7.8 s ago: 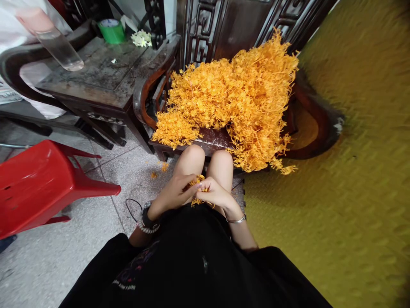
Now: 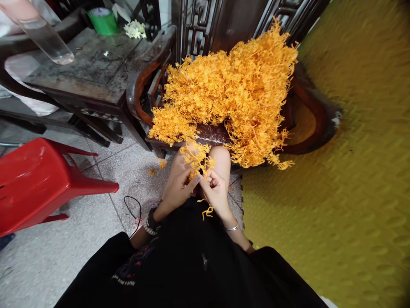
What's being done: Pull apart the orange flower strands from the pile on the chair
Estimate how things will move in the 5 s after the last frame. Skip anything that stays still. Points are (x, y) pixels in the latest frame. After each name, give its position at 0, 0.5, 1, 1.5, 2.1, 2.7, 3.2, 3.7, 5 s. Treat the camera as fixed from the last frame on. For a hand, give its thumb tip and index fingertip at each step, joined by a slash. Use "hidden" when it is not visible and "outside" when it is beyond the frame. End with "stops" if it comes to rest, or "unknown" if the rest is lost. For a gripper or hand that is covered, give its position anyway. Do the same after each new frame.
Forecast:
orange flower sprig: (200, 161) (205, 164) (216, 153) (220, 160) (202, 161) (210, 157) (219, 165) (203, 180) (209, 205)
small tuft of orange florets: hidden (188, 192) (182, 194) (195, 178) hidden hidden (193, 182) hidden (189, 182)
left hand: (198, 176)/(198, 176) (189, 183)/(187, 192) (174, 179)/(185, 192) (204, 177)/(200, 184) (204, 179)/(200, 188) (202, 179)/(201, 182) (200, 182)/(197, 186) (195, 183)/(194, 188) (194, 174)/(188, 185)
right hand: (200, 174)/(205, 184) (227, 173)/(225, 187) (235, 167)/(227, 185) (213, 186)/(224, 195) (201, 199)/(219, 193) (213, 169)/(217, 186) (215, 198)/(252, 205) (189, 194)/(189, 173) (222, 174)/(223, 190)

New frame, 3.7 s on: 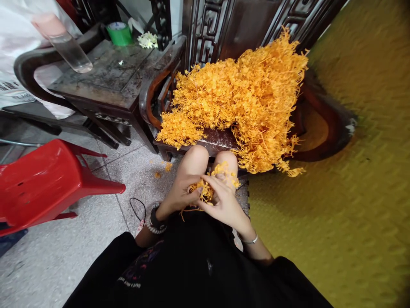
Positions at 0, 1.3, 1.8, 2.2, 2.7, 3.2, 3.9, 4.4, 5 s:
orange flower sprig: (210, 185) (217, 211) (216, 202) (215, 204) (206, 213) (205, 222) (207, 226) (206, 221) (206, 198)
small tuft of orange florets: hidden (197, 186) (202, 189) (199, 189) (196, 189) (193, 194) (198, 191) (194, 180) (176, 113)
left hand: (203, 187)/(201, 193) (202, 179)/(195, 190) (213, 188)/(206, 198) (212, 187)/(210, 200) (211, 192)/(201, 202) (211, 202)/(198, 208) (214, 192)/(210, 197) (197, 172)/(192, 186) (179, 114)/(175, 112)
right hand: (197, 198)/(197, 177) (230, 180)/(231, 196) (239, 181)/(230, 180) (233, 185)/(222, 189) (209, 196)/(208, 192) (209, 202)/(215, 213) (228, 201)/(231, 211) (227, 193)/(228, 202) (226, 177)/(229, 190)

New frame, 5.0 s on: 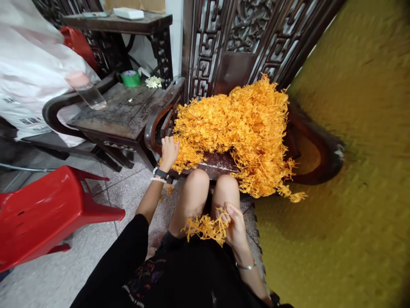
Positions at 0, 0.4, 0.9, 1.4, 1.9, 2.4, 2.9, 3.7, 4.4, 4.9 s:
orange flower sprig: (206, 228) (215, 221) (224, 212) (225, 205) (218, 208) (219, 235) (217, 239) (207, 204) (227, 210) (228, 217)
left hand: (178, 141)/(174, 138) (179, 144)/(170, 133) (175, 153)/(172, 149) (187, 170)/(191, 169) (220, 209)/(218, 198) (225, 208)/(220, 215) (208, 200)/(208, 213) (173, 193)/(172, 198) (235, 218)/(229, 226) (220, 203)/(224, 200)
right hand: (225, 204)/(229, 218) (233, 200)/(236, 215) (243, 193)/(243, 205) (251, 191)/(244, 202) (234, 195)/(232, 200) (230, 199)/(227, 209) (241, 201)/(238, 218) (260, 205)/(255, 215) (236, 204)/(237, 217) (276, 198)/(272, 214)

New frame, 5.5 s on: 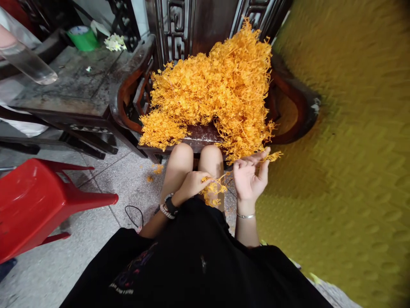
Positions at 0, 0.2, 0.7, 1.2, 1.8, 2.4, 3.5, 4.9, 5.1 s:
orange flower sprig: (213, 189) (209, 189) (198, 184) (197, 162) (198, 165) (197, 177) (198, 175) (204, 167) (207, 171)
small tuft of orange florets: hidden hidden hidden hidden hidden hidden hidden (181, 191) (189, 187)
left hand: (212, 179)/(213, 181) (208, 178)/(210, 183) (193, 173)/(193, 173) (193, 170)/(196, 182) (194, 171)/(195, 168) (201, 195)/(194, 202) (200, 187)/(201, 191) (177, 175)/(179, 192) (186, 176)/(191, 190)
right hand: (269, 158)/(263, 154) (243, 165)/(234, 150) (205, 178)/(209, 184) (207, 167)/(204, 172) (205, 167)/(201, 171) (204, 181)/(210, 196) (199, 192)/(196, 182) (210, 171)/(216, 187) (211, 177)/(215, 190)

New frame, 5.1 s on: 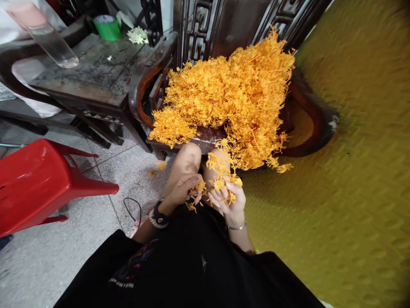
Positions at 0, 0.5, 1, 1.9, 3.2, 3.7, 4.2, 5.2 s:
orange flower sprig: (219, 174) (213, 175) (206, 177) (214, 175) (215, 180) (221, 184) (220, 185) (219, 174)
small tuft of orange florets: (199, 187) (202, 184) (195, 185) (197, 182) (196, 181) (200, 188) (196, 178) (160, 116)
left hand: (197, 176)/(198, 191) (201, 178)/(203, 186) (209, 187)/(206, 195) (197, 170)/(187, 185) (209, 179)/(210, 186) (203, 186)/(197, 197) (205, 178)/(203, 187) (167, 118)/(171, 124)
right hand: (224, 181)/(225, 194) (209, 181)/(210, 191) (210, 175)/(208, 187) (215, 167)/(217, 182) (208, 180)/(209, 188) (221, 179)/(221, 194) (215, 182)/(217, 191) (216, 168)/(207, 161)

